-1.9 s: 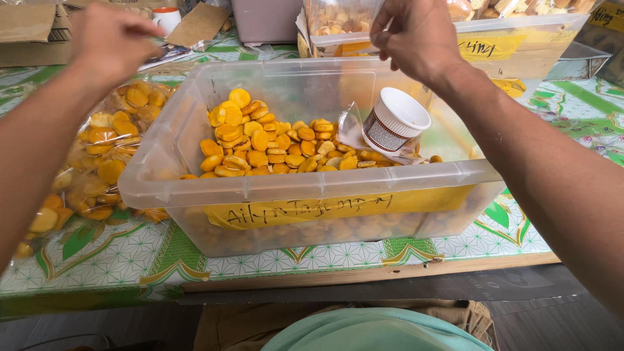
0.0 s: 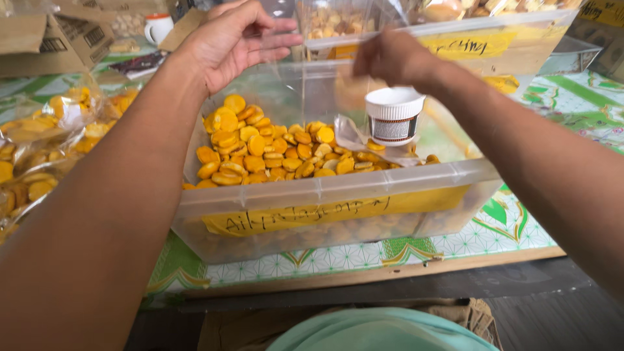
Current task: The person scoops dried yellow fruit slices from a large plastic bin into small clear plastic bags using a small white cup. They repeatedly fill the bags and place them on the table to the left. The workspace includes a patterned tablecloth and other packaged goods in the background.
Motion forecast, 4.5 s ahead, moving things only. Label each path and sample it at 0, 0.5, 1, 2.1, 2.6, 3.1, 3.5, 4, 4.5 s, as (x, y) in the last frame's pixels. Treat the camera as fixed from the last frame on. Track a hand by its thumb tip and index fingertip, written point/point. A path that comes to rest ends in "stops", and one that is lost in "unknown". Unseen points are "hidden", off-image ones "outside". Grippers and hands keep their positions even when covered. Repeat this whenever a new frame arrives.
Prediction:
small clear plastic bag: (310, 59) (299, 89) (317, 88) (306, 65) (270, 70) (294, 108) (291, 111) (288, 114) (280, 110)
handful of yellow slices: hidden hidden hidden hidden hidden hidden (335, 168) (323, 154) (236, 170)
left hand: (266, 21)/(268, 19) (268, 54)/(259, 35) (310, 54)/(312, 46) outside/(285, 53) (244, 41)/(246, 58) (264, 87)/(276, 92) (263, 92)/(277, 98) (266, 92)/(274, 97) (260, 90)/(268, 94)
right hand: (357, 73)/(354, 70) (342, 53)/(345, 55) (323, 43)/(334, 54) outside/(337, 27) (300, 114)/(313, 124) (318, 196)/(326, 189) (336, 187)/(320, 184) (309, 160)/(298, 164) (227, 192)/(224, 177)

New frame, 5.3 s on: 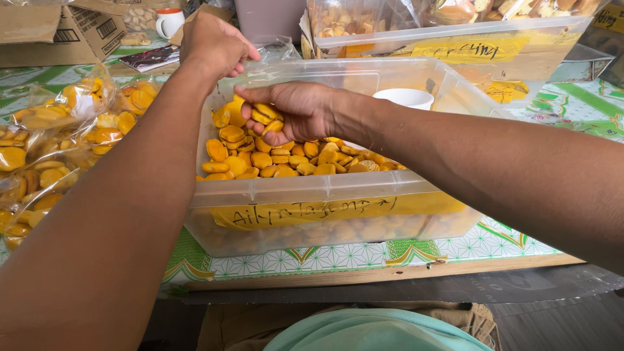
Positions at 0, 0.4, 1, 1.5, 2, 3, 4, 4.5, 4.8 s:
small clear plastic bag: (273, 66) (269, 89) (270, 99) (277, 67) (311, 111) (291, 101) (296, 112) (304, 117) (308, 123)
handful of yellow slices: (265, 118) (244, 145) (232, 167) (247, 129) (328, 89) hidden hidden hidden hidden
handful of yellow slices: hidden hidden hidden hidden hidden hidden (307, 53) (328, 64) (319, 96)
left hand: (240, 50)/(254, 53) (243, 56)/(256, 58) (251, 64)/(261, 68) (258, 66)/(261, 67) (298, 102)/(307, 95) (280, 62)/(286, 60) (282, 58)/(285, 56) (299, 88)/(312, 77) (308, 94)/(321, 77)
right hand: (238, 87)/(242, 114) (219, 144)/(221, 155) (214, 190)/(204, 189) (235, 125)/(218, 129) (323, 56)/(308, 85) (281, 186)/(269, 171) (312, 15)/(279, 46) (333, 35)/(310, 52) (327, 35)/(324, 77)

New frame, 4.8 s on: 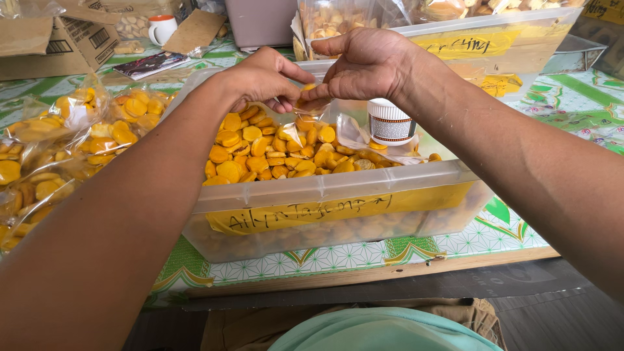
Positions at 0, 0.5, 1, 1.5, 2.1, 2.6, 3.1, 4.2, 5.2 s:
white ribbed paper cup: (392, 121) (392, 121) (392, 121) (392, 121) (392, 121) (392, 121) (392, 121) (399, 132) (392, 128)
small clear plastic bag: (300, 127) (286, 116) (289, 114) (306, 127) (308, 128) (309, 111) (301, 123) (305, 129) (302, 129)
left hand: (299, 97)/(311, 80) (271, 78)/(279, 77) (278, 83)/(287, 80) (297, 83)/(311, 76) (283, 82)/(291, 86) (275, 80)/(295, 73) (281, 88)/(301, 84) (288, 98)/(309, 94) (294, 96)/(313, 89)
right hand: (316, 39)/(315, 80) (333, 178)/(341, 168) (344, 179)/(333, 171) (306, 90)/(312, 88) (303, 108)/(321, 108) (315, 77)/(313, 83) (400, 72)/(396, 72) (393, 135)/(389, 125) (396, 71)/(390, 65)

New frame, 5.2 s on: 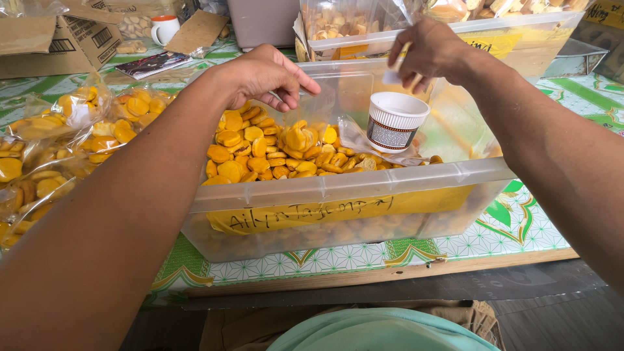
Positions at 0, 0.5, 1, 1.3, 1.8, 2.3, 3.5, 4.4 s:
small clear plastic bag: (304, 129) (303, 120) (292, 92) (87, 69) (83, 104) stops
small clear plastic bag: hidden hidden hidden hidden hidden hidden (357, 136) (329, 74)
small white packet: (392, 78) (305, 113) hidden hidden hidden hidden hidden hidden
left hand: (296, 96)/(315, 90) (287, 72)/(308, 67) (289, 50)/(279, 53) (150, 53)/(148, 52) (72, 54)/(77, 51) (318, 106)/(328, 99) (334, 128)/(343, 106) (320, 37)/(311, 44)
right hand: (398, 72)/(392, 66) (320, 92)/(326, 95) (353, 17)/(356, 22) (344, 51)/(356, 58) (325, 92)/(332, 98) (361, 139)/(376, 137) (382, 150)/(385, 140) (348, 6)/(342, 23)

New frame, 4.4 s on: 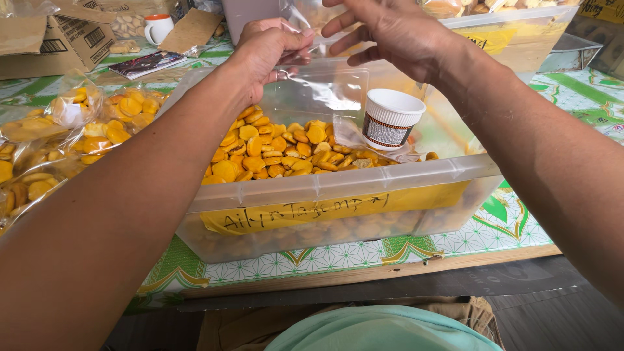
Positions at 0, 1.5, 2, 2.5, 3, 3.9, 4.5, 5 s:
small clear plastic bag: (322, 73) (300, 92) (288, 101) (288, 97) (298, 114) (310, 116) (280, 111) (273, 103)
handful of yellow slices: hidden hidden hidden hidden (322, 79) (313, 103) (276, 123) (274, 116)
left hand: (312, 35)/(303, 43) (269, 47)/(266, 72) (263, 84)/(275, 85) (263, 74)/(270, 80) (269, 85)/(269, 85) (306, 99)/(314, 88) (260, 80)/(274, 84) (256, 68)/(271, 59)
right hand: (339, 3)/(333, 21) (318, 56)/(334, 52) (317, 198)/(295, 179) (295, 189)/(297, 186) (305, 61)/(289, 87) (333, 38)/(310, 59) (338, 168)/(328, 163) (325, 168)/(317, 168)

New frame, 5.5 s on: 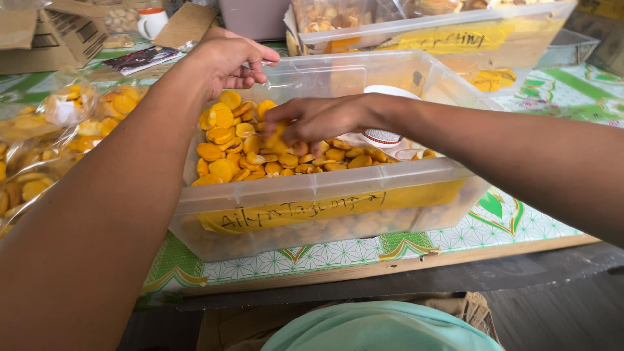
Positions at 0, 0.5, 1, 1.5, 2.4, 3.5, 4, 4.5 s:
small clear plastic bag: (273, 96) (277, 104) (276, 114) (283, 109) (287, 105) (268, 128) (277, 117) (280, 127)
handful of yellow slices: (278, 137) (266, 173) (283, 78) (307, 42) (286, 99) hidden hidden hidden
left hand: (257, 67)/(274, 59) (257, 73)/(276, 63) (264, 63)/(272, 68) (266, 78)/(281, 71) (275, 62)/(290, 55) (258, 73)/(259, 69) (260, 70)/(272, 71) (273, 79)/(288, 78)
right hand: (288, 152)/(272, 151) (264, 200)/(255, 195) (271, 46)/(256, 73) (310, 7)/(276, 42) (298, 44)/(289, 46) (271, 120)/(282, 118) (281, 83)/(286, 88) (386, 90)/(392, 88)

